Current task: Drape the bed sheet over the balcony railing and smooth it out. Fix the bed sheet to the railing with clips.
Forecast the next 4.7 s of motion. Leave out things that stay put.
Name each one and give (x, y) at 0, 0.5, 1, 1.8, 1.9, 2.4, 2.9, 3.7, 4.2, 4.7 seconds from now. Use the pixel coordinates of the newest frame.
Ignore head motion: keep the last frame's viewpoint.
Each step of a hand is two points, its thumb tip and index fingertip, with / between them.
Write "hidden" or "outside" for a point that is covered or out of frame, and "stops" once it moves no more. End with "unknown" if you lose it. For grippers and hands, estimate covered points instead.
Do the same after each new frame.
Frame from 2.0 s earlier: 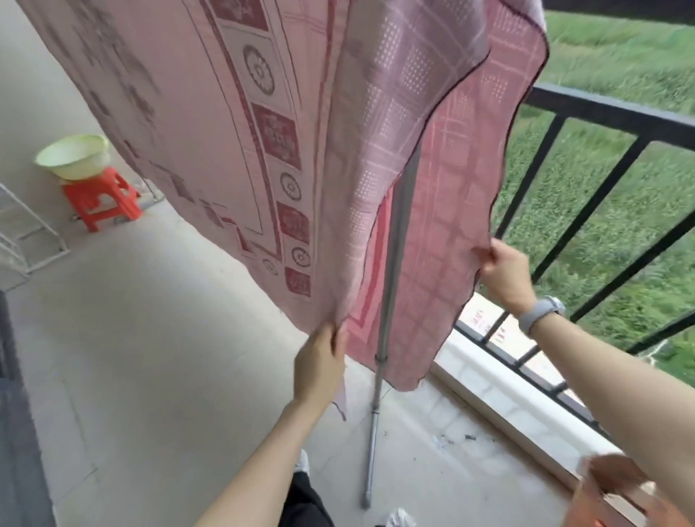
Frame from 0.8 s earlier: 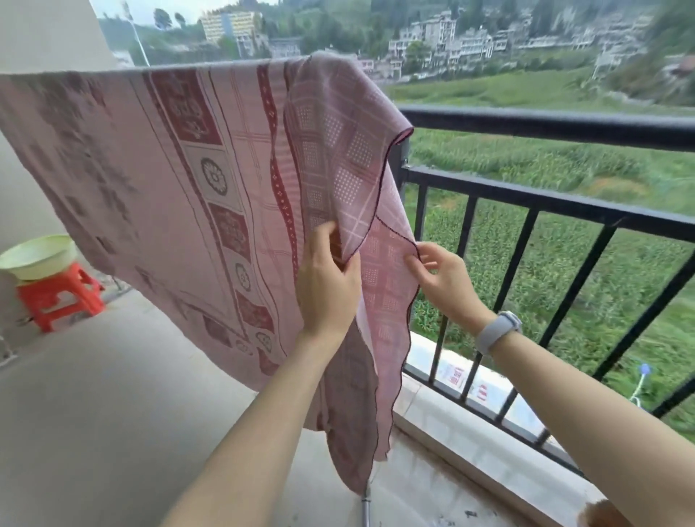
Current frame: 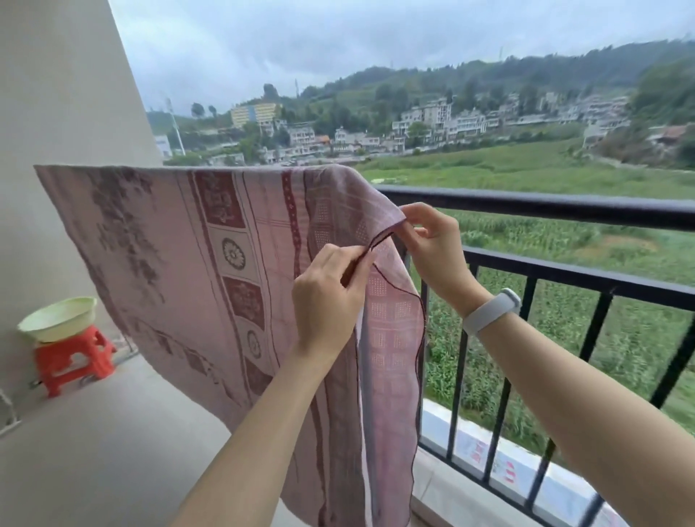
pink patterned bed sheet: (233, 293) (243, 294) (265, 291) (378, 489) (378, 489) (378, 489) (378, 489) (378, 489) (239, 286) (245, 284)
gray plastic clip: hidden hidden hidden hidden outside outside outside (470, 371) (426, 340) (424, 373)
left hand: (368, 251)/(364, 253) (323, 172)/(332, 159) (342, 171)/(349, 160) outside outside outside outside (395, 350)/(377, 354) (368, 341)/(369, 351) (391, 318)/(384, 342)
right hand: (388, 217)/(385, 214) (424, 177)/(401, 159) (416, 173)/(425, 172) outside outside outside outside (464, 368)/(466, 354) (405, 338)/(404, 333) (397, 362)/(392, 360)

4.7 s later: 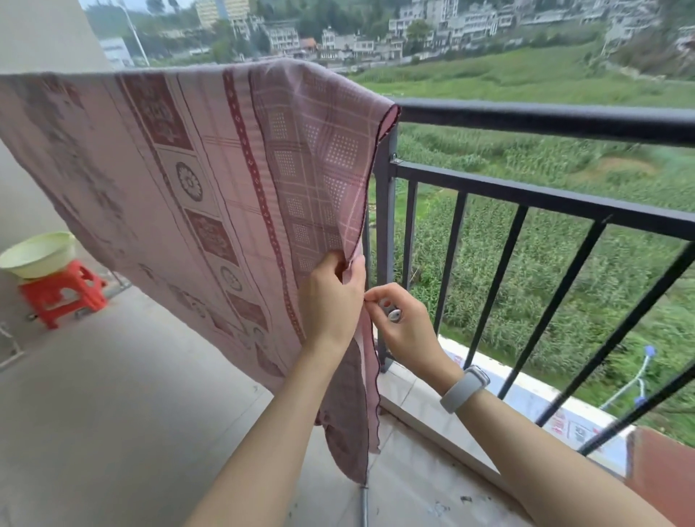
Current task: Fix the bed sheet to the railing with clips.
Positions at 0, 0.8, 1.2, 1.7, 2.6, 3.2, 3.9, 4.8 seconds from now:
pink patterned bed sheet: (212, 217) (211, 223) (212, 220) (216, 217) (222, 214) (343, 378) stops
gray plastic clip: (392, 314) (404, 311) (413, 316) (424, 301) (389, 285) hidden hidden (386, 284)
gray plastic clip: outside outside outside outside outside outside outside (430, 443)
left hand: (359, 256)/(349, 283) (382, 218)/(375, 207) (369, 233)/(350, 266) (378, 228)/(353, 260) (376, 256)/(377, 246) outside outside (384, 397)/(365, 387)
right hand: (367, 301)/(362, 300) (382, 299)/(376, 304) (383, 308)/(383, 305) (422, 279)/(420, 276) (386, 298)/(414, 266) outside outside (434, 437)/(433, 426)

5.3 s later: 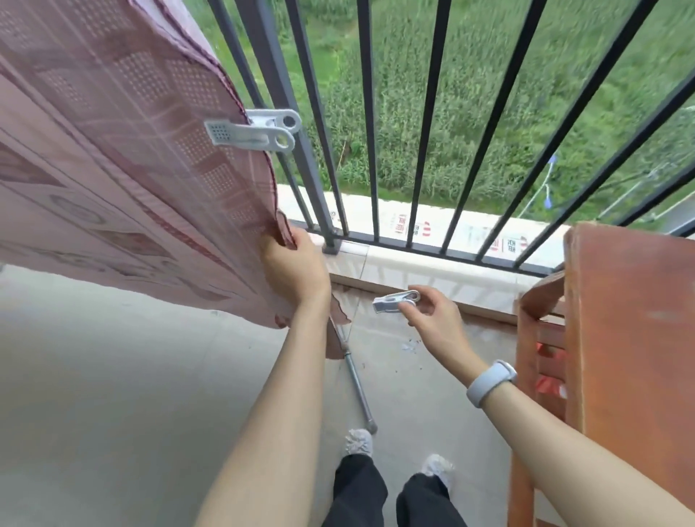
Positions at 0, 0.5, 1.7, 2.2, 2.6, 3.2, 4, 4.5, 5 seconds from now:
pink patterned bed sheet: (130, 179) (122, 170) outside stops
gray plastic clip: (395, 301) (340, 286) hidden (335, 271) (335, 271) hidden hidden hidden hidden
gray plastic clip: outside outside outside outside (299, 380) outside outside outside outside
left hand: (281, 225)/(289, 237) (307, 241)/(299, 274) outside (548, 495)/(558, 459) (217, 393)/(220, 366) outside outside outside outside
right hand: (397, 301)/(401, 287) (346, 293)/(350, 281) outside outside (299, 384)/(300, 363) outside outside outside outside

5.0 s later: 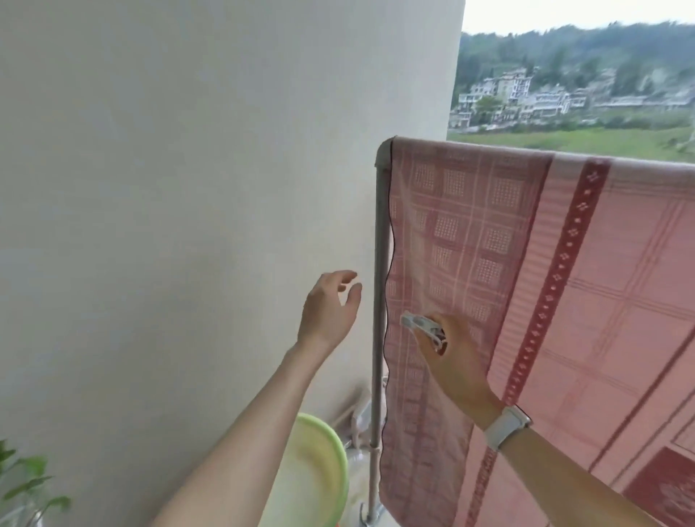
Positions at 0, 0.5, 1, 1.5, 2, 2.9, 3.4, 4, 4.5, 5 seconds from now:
pink patterned bed sheet: (548, 331) (496, 288) (453, 261) (461, 279) (452, 282) (460, 298) (451, 279) (442, 274) (432, 278) (499, 315)
gray plastic clip: (424, 327) (402, 213) (370, 193) (381, 229) (376, 247) (362, 183) (349, 188) (367, 203) (371, 201) (369, 197)
left hand: (357, 285)/(356, 274) (407, 140)/(411, 138) (368, 128)/(364, 133) (376, 193)/(381, 197) (372, 213)/(380, 207) (372, 218)/(378, 216) (372, 218)/(369, 218) (369, 217)/(371, 213) (369, 224)/(349, 212) (386, 287)/(392, 271)
right hand: (416, 330)/(420, 316) (400, 216)/(410, 200) (370, 196)/(380, 178) (379, 230)/(390, 217) (373, 250)/(382, 234) (360, 185)/(366, 168) (348, 186)/(367, 179) (366, 202)/(381, 178) (364, 204)/(383, 187) (427, 296)/(420, 276)

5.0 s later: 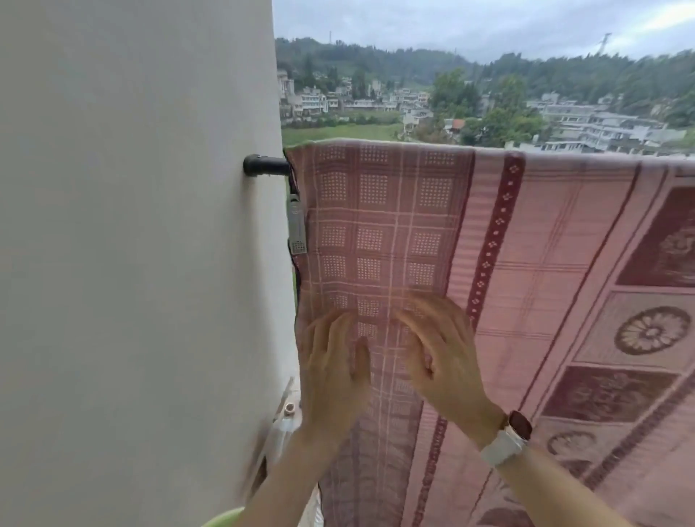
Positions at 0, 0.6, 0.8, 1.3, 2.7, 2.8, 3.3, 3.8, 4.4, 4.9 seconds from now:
left hand: (364, 336)/(358, 312) outside outside unknown
right hand: (413, 328)/(396, 308) outside unknown

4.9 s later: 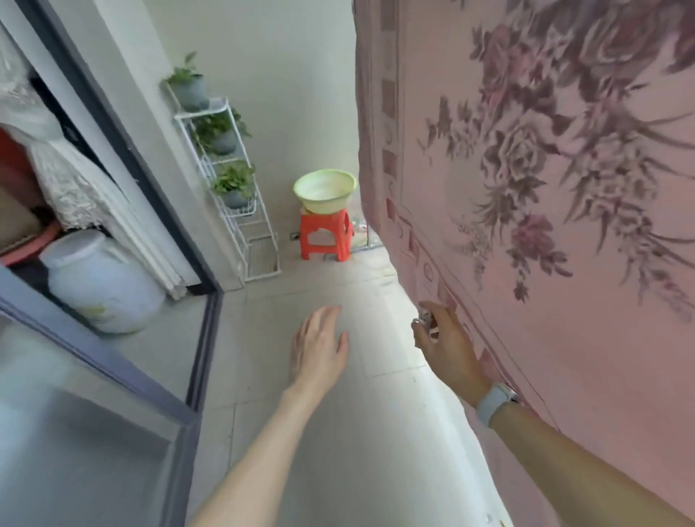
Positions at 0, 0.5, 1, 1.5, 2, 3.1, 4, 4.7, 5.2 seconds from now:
pink patterned bed sheet: (543, 206) (543, 206) (543, 206) (543, 206) (386, 64) (384, 67) (386, 73) (386, 71) (380, 69)
gray plastic clip: (425, 322) (334, 176) (343, 126) (358, 104) (361, 88) (360, 97) (359, 95) (357, 99) (356, 102)
left hand: (342, 339)/(335, 312) (284, 197)/(280, 186) (310, 144)/(312, 139) (340, 104)/(342, 101) (357, 98)/(357, 101) (365, 86)/(366, 95) (361, 109)/(361, 109) (364, 95)/(363, 95) (364, 82)/(366, 86)
right hand: (418, 327)/(419, 309) (327, 176)/(331, 168) (338, 126)/(342, 123) (353, 103)/(358, 100) (355, 86)/(361, 89) (360, 93)/(361, 94) (359, 91)/(358, 95) (358, 96)/(369, 99) (357, 102)/(354, 100)

